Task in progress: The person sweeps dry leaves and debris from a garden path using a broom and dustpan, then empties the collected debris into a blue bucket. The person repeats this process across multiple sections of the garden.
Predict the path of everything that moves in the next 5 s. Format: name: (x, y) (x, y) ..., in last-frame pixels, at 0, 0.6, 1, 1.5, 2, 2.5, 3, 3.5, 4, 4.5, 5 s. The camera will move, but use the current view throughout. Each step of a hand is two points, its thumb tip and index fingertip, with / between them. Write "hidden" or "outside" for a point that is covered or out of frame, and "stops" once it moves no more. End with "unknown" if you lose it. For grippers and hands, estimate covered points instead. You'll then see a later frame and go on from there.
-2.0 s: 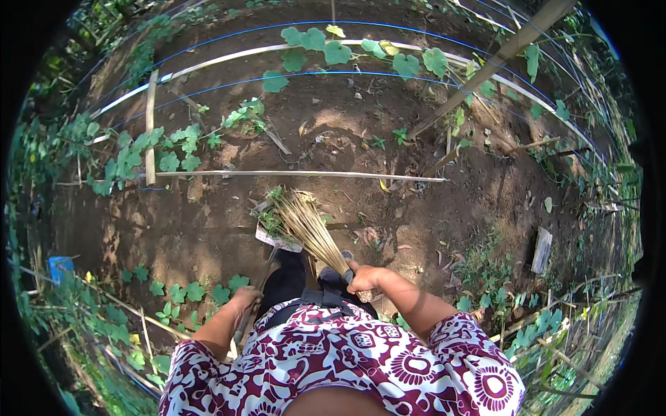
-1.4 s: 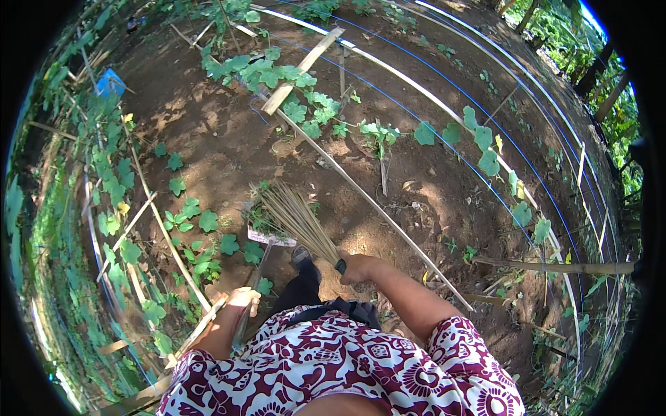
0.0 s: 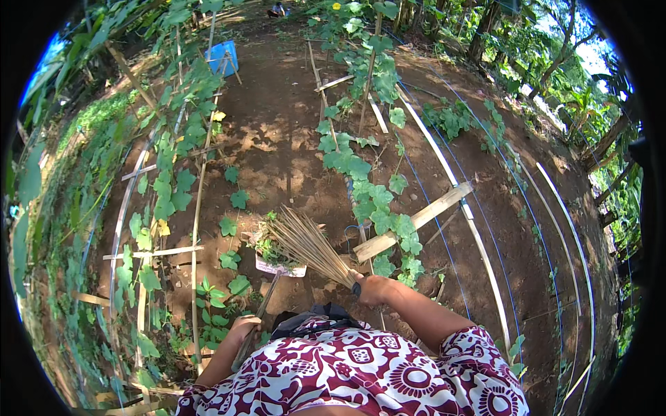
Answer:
straw stick broom: (318, 253) (310, 215) (306, 247) (307, 298) (308, 263) (304, 210) (293, 179) (281, 154) (283, 125) (285, 102) (279, 90)
long-handled pink dustpan: (280, 265) (275, 227) (278, 253) (279, 299) (280, 268) (276, 212) (271, 183) (261, 159) (266, 132) (270, 107) (266, 95)
pile of weeds and leaves: (271, 245) (264, 210) (264, 237) (269, 285) (272, 253) (270, 200) (267, 174) (259, 151) (264, 125) (266, 101) (264, 91)
left hand: (262, 322)/(258, 325) (262, 284)/(259, 286) (278, 316)/(275, 318) (272, 358)/(271, 359) (272, 326)/(272, 327) (275, 265)/(272, 267) (264, 223)/(261, 223) (251, 192)/(249, 192) (261, 156)/(260, 156) (267, 127)/(265, 126) (261, 110)/(260, 110)
right hand: (361, 301)/(359, 272) (353, 258)/(345, 228) (355, 294)/(349, 266) (346, 349)/(344, 322) (343, 312)/(347, 291) (335, 255)/(338, 236) (308, 211)/(319, 199) (292, 177)/(301, 170) (296, 140)/(302, 137) (298, 113)/(303, 110) (289, 98)/(294, 96)

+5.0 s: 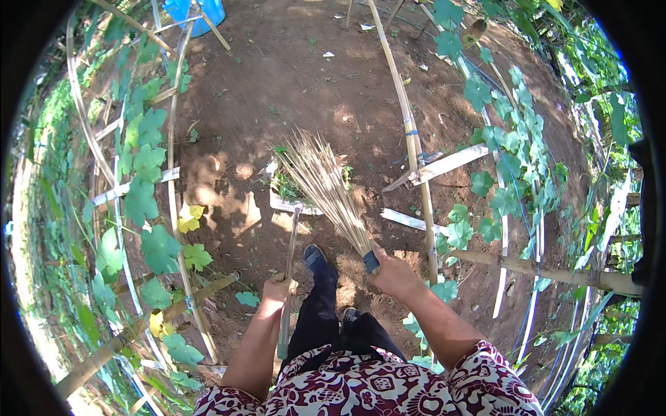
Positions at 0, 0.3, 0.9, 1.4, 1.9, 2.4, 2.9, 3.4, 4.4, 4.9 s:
straw stick broom: (334, 202) (315, 161) (310, 84) (314, 47) (296, 35) (278, 14) outside outside outside outside
long-handled pink dustpan: (296, 203) (278, 167) (275, 94) (284, 58) (271, 45) (255, 23) outside outside outside outside
pile of weeds and leaves: (286, 183) (274, 161) (270, 110) (278, 85) (269, 75) (254, 54) (260, 24) outside outside outside
left hand: (294, 280)/(293, 283) (277, 246)/(274, 247) (269, 156)/(270, 158) (280, 108)/(280, 110) (263, 83)/(261, 83) (244, 49)/(242, 50) (256, 12)/(254, 12) outside outside outside
right hand: (373, 280)/(378, 246) (354, 241)/(362, 207) (351, 147)/(353, 120) (353, 92)/(358, 79) (324, 64)/(331, 57) (299, 32)/(308, 29) outside outside outside outside

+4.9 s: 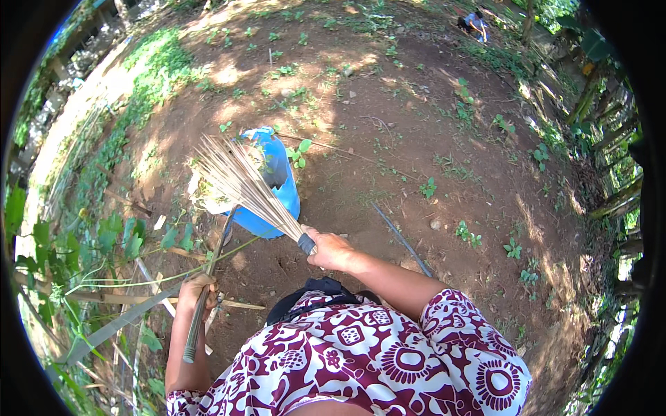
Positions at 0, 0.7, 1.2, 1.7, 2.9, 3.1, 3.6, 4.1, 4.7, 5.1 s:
straw stick broom: (260, 198) (287, 167) (288, 146) (274, 127) (267, 89) (258, 89) (243, 92) (241, 114) (326, 321) (318, 329)
long-handled pink dustpan: (216, 197) (237, 176) (258, 173) (245, 166) (237, 127) (234, 110) (249, 119) (333, 224) (408, 329) (387, 334)
pile of weeds and leaves: (219, 185) (244, 181) (255, 186) (252, 181) (266, 184) (266, 184) (266, 184) (266, 184) hidden hidden
left hand: (210, 278)/(208, 283) (206, 180)/(218, 178) (246, 168)/(239, 164) (206, 117)/(203, 121) (228, 62)/(225, 60) (193, 67)/(185, 68) (160, 121)/(155, 123) (275, 332)/(277, 338) (394, 373)/(393, 376) (398, 364)/(401, 370)
right hand: (312, 260)/(307, 225) (323, 201)/(320, 189) (320, 160)/(315, 161) (298, 122)/(291, 130) (275, 75)/(275, 88) (261, 71)/(262, 88) (241, 82)/(236, 85) (242, 97)/(201, 108) (317, 314)/(310, 323) (296, 322)/(308, 335)

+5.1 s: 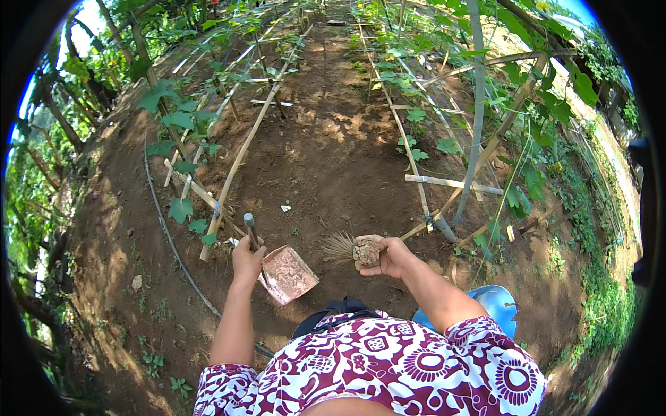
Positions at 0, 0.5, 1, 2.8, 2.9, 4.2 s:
straw stick broom: (354, 250) (351, 243) (308, 224) (338, 138) (338, 135) (328, 90)
long-handled pink dustpan: (287, 275) (310, 245) (272, 238) (317, 118) (317, 117) (317, 74)
left hand: (264, 249)/(259, 243) (276, 234)/(271, 234) (257, 211)/(254, 213) (301, 131)/(300, 130) (300, 130)/(300, 128) (309, 82)/(310, 80)
right hand: (376, 245)/(358, 240) (349, 234)/(344, 242) (313, 219)/(307, 220) (339, 157)/(341, 159) (337, 153)/(340, 155) (331, 99)/(333, 100)

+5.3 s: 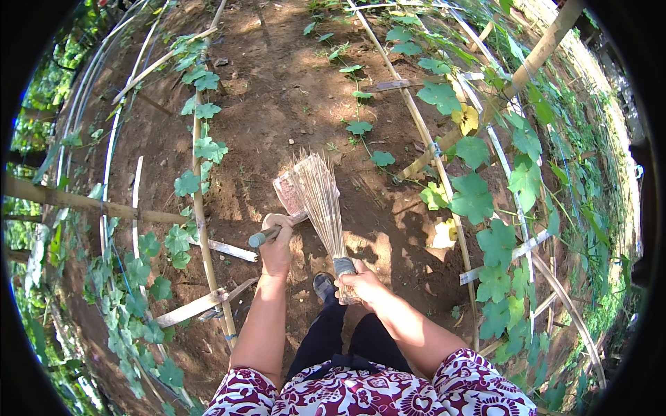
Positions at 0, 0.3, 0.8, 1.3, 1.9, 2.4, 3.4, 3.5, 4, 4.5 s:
straw stick broom: (328, 220) (314, 192) (313, 135) (312, 90) (281, 55) (284, 22) outside outside outside outside
long-handled pink dustpan: (295, 193) (279, 154) (282, 105) (287, 58) (261, 32) (266, 4) outside stops
left hand: (288, 228)/(287, 228) (276, 200)/(275, 199) (280, 135)/(280, 134) (284, 84)/(283, 82) (261, 49)/(260, 48) (263, 16)/(263, 14) outside outside outside outside
right hand: (339, 281)/(343, 263) (326, 250)/(326, 236) (326, 181)/(326, 172) (321, 127)/(322, 123) (282, 77)/(287, 79) (286, 35)/(289, 40) outside outside outside outside

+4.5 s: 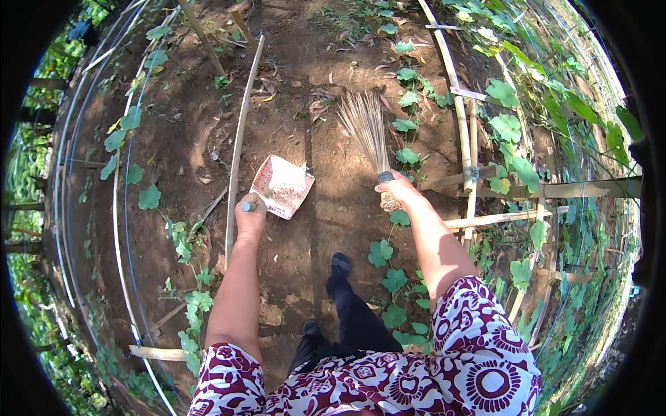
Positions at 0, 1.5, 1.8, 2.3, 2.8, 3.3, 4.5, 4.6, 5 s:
straw stick broom: (373, 146) (324, 137) (347, 89) (327, 123) (368, 112) (378, 123) (417, 49) (438, 55) (410, 49)
long-handled pink dustpan: (282, 187) (269, 119) (275, 113) (274, 111) (288, 109) (287, 117) (366, 33) (372, 29) (373, 26)
left hand: (260, 205)/(258, 208) (254, 118)/(251, 121) (258, 117)/(256, 118) (251, 122)/(250, 121) (254, 118)/(248, 117) (258, 122)/(254, 121) (299, 32)/(300, 27) (306, 28)/(308, 23) (317, 24)/(318, 20)
right hand: (376, 191)/(379, 179) (352, 167)/(355, 160) (388, 118)/(385, 106) (380, 157)/(375, 146) (376, 153)/(381, 150) (370, 157)/(372, 155) (402, 67)/(409, 72) (410, 69)/(423, 74) (390, 82)/(406, 80)

